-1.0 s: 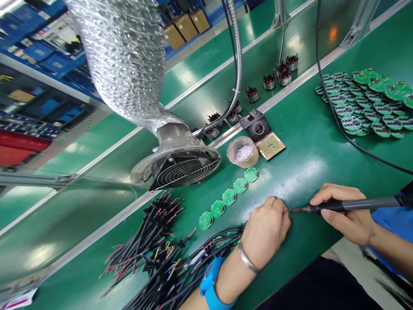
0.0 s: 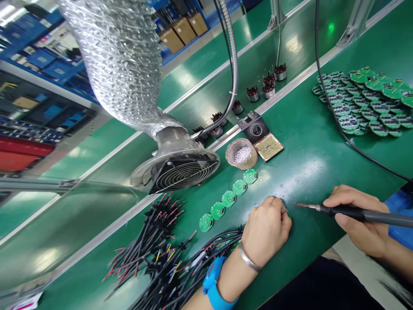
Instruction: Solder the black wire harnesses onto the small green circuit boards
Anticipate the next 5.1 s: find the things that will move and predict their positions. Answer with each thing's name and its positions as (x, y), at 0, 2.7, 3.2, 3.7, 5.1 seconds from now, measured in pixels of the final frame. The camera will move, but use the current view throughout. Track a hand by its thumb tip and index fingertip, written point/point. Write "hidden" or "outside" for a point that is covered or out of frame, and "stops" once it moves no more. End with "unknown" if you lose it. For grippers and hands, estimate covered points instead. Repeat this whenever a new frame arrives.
soldering iron: (355, 214) hidden (272, 230) hidden (255, 259)
strip of five round green circuit boards: (228, 199) (228, 199) (262, 221) hidden (274, 210)
green circuit board strip with black cables attached: (218, 243) outside stops
black wire harness: hidden hidden hidden (150, 290) (191, 289)
left hand: (281, 214)/(283, 217) (141, 265)/(141, 248) (241, 263)/(245, 241) (158, 275)/(164, 270) (222, 268)/(229, 264)

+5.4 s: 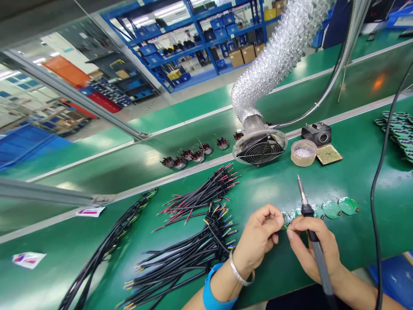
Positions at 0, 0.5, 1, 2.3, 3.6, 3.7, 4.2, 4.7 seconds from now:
soldering iron: (314, 237) (315, 221) (328, 232) (320, 238) (322, 239) (320, 242) (326, 249) (331, 245)
black wire harness: (258, 237) (249, 240) (250, 237) stops
left hand: (286, 217)/(279, 221) (277, 226)/(280, 230) (276, 224)/(279, 227) (277, 222)/(280, 227) (279, 225)/(282, 228) (279, 225)/(282, 228) (279, 225)/(282, 228) (280, 229)/(282, 231)
right hand: (291, 234)/(293, 231) (307, 219)/(298, 214) (313, 230)/(301, 216) (311, 236)/(300, 228) (310, 237)/(299, 228) (309, 239)/(299, 231) (318, 246)/(307, 238) (321, 242)/(310, 235)

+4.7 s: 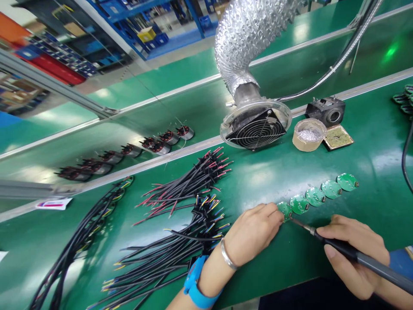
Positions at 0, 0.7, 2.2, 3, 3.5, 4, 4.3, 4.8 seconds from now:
soldering iron: (345, 250) (339, 247) hidden (347, 228) (350, 236) (356, 234) (356, 234) (364, 242)
black wire harness: (245, 234) (247, 236) (236, 224) stops
black wire harness: hidden hidden (175, 239) (266, 231) (257, 230) stops
left hand: (279, 223)/(281, 224) (278, 220)/(283, 224) (217, 211)/(223, 210) (309, 206)/(299, 211) (290, 212)/(292, 217) stops

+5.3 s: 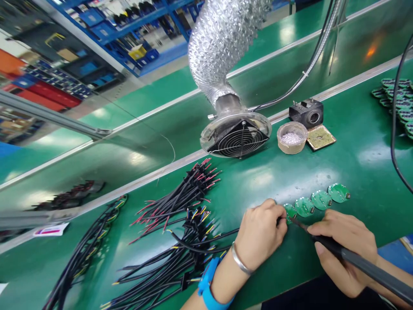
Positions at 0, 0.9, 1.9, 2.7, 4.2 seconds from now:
soldering iron: (337, 250) (329, 254) (334, 262) (336, 267) (341, 254)
right hand: (322, 241)/(312, 237) (321, 250)/(311, 245) (321, 252)/(310, 246) (329, 260)/(317, 256) (331, 249)/(317, 245)

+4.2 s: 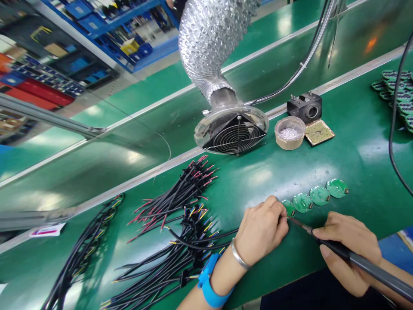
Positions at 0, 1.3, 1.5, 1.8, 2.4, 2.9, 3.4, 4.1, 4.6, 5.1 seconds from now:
soldering iron: (338, 249) (338, 209) (339, 204) (338, 211) (334, 229) (364, 221) (358, 221) (367, 231) (360, 237) (360, 236)
black wire harness: (246, 234) (233, 232) stops
black wire harness: hidden (181, 225) (147, 246) (271, 217) (265, 221) (260, 228) stops
left hand: (282, 219)/(284, 220) (188, 214)/(191, 216) (177, 223)/(179, 223) (310, 217)/(305, 218) (296, 196)/(294, 207) (292, 206)/(295, 212) (292, 206)/(295, 211) (292, 204)/(294, 210) (295, 209)/(298, 212) (297, 207)/(296, 209)

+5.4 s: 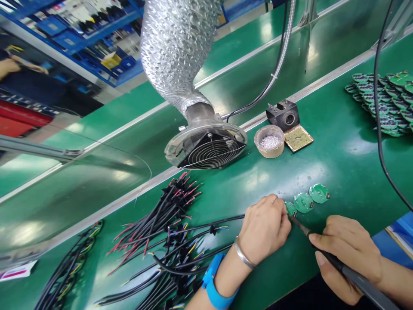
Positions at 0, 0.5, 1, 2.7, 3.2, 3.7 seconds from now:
soldering iron: (332, 258) (351, 253) (349, 248) (306, 201) (308, 209) (310, 216)
strip of five round green circuit boards: (288, 209) (288, 209) (288, 209) (283, 214) (281, 215) (279, 216)
black wire harness: (249, 240) (248, 240) (247, 240) (231, 248) (235, 246) (235, 246)
black wire harness: hidden hidden hidden hidden (133, 253) (141, 270)
left hand: (282, 217)/(283, 219) (282, 222)/(286, 220) (284, 221)/(284, 222) (265, 238)/(262, 226) (148, 246)/(164, 239) (190, 236)/(189, 238)
right hand: (325, 252)/(312, 246) (340, 249)/(325, 245) (334, 244)/(321, 237) (298, 215)/(290, 205) unknown

